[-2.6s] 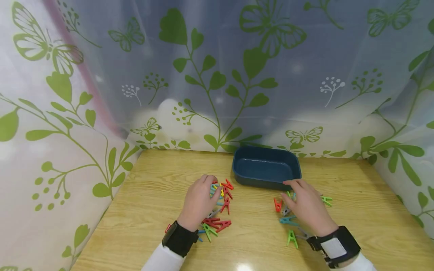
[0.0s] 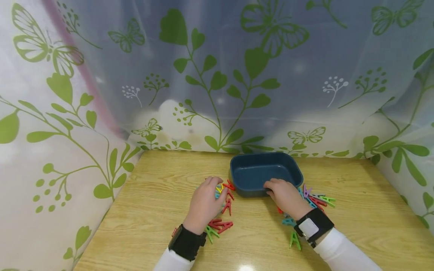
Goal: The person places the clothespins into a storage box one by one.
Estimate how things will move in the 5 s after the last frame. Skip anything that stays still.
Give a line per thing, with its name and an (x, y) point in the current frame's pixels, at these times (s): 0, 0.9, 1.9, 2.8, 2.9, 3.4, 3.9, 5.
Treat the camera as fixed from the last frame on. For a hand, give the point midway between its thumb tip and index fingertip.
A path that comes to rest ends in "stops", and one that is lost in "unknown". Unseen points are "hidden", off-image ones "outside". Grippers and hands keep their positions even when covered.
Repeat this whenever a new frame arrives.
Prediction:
dark blue storage box: (266, 174) (266, 180) (267, 181) (266, 181) (266, 181) (264, 182) (262, 183) (260, 185)
left hand: (225, 183) (231, 182) (234, 169) (234, 172) (234, 173) (235, 178) (234, 185) (234, 191)
right hand: (263, 189) (267, 196) (268, 197) (272, 196) (272, 196) (275, 194) (277, 192) (279, 185)

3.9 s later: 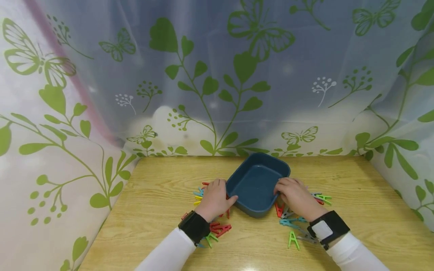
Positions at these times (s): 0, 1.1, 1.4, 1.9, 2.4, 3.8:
dark blue storage box: (258, 184) (256, 186) (256, 186) (257, 186) (256, 187) (256, 198)
left hand: (231, 188) (231, 194) (232, 188) (231, 181) (230, 183) (230, 201)
right hand: (273, 192) (276, 185) (278, 181) (278, 187) (278, 186) (277, 193)

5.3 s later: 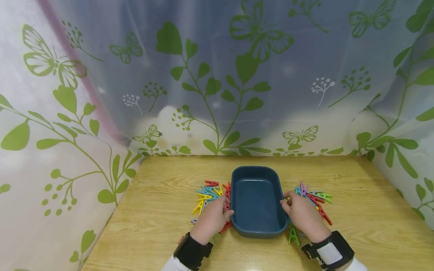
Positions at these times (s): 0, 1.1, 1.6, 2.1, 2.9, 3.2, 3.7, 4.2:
left hand: (232, 205) (232, 213) (231, 205) (234, 195) stops
right hand: (279, 197) (281, 204) (286, 198) (295, 192) (291, 196) (289, 197) (285, 193) (282, 195)

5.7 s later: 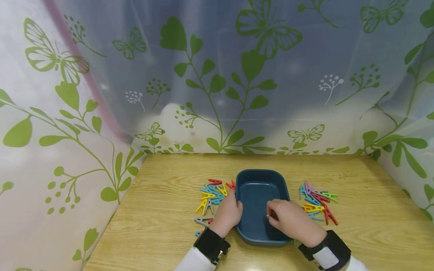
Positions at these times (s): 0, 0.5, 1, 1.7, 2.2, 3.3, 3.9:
green clothespin: (269, 216) (267, 224) (265, 231) (271, 230) stops
gray clothespin: (299, 211) (299, 211) (299, 211) (297, 211) (296, 210) (298, 188) (267, 208)
right hand: (266, 214) (263, 222) (261, 225) (289, 193) (290, 200) (300, 185) (270, 201)

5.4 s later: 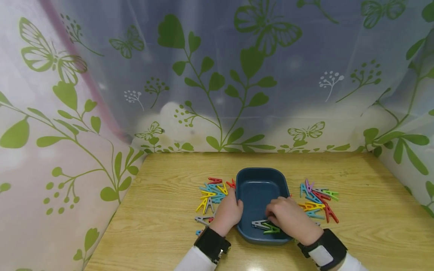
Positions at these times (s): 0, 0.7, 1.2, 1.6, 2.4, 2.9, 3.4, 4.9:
yellow clothespin: (315, 205) hidden hidden hidden hidden hidden (290, 191) (271, 223)
right hand: (265, 214) (289, 185) (301, 195) (301, 197) (303, 195) (304, 185) (286, 181) (266, 218)

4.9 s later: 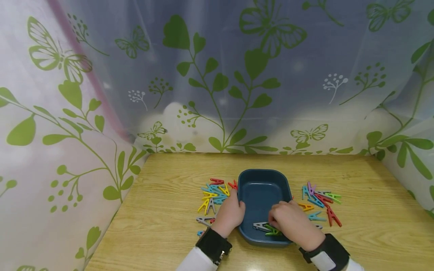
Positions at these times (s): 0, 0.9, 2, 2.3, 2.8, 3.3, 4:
light blue clothespin: (315, 201) (315, 201) hidden hidden hidden hidden (273, 203)
right hand: (268, 220) (269, 209) (305, 199) (307, 200) (308, 199) (305, 192) (272, 205)

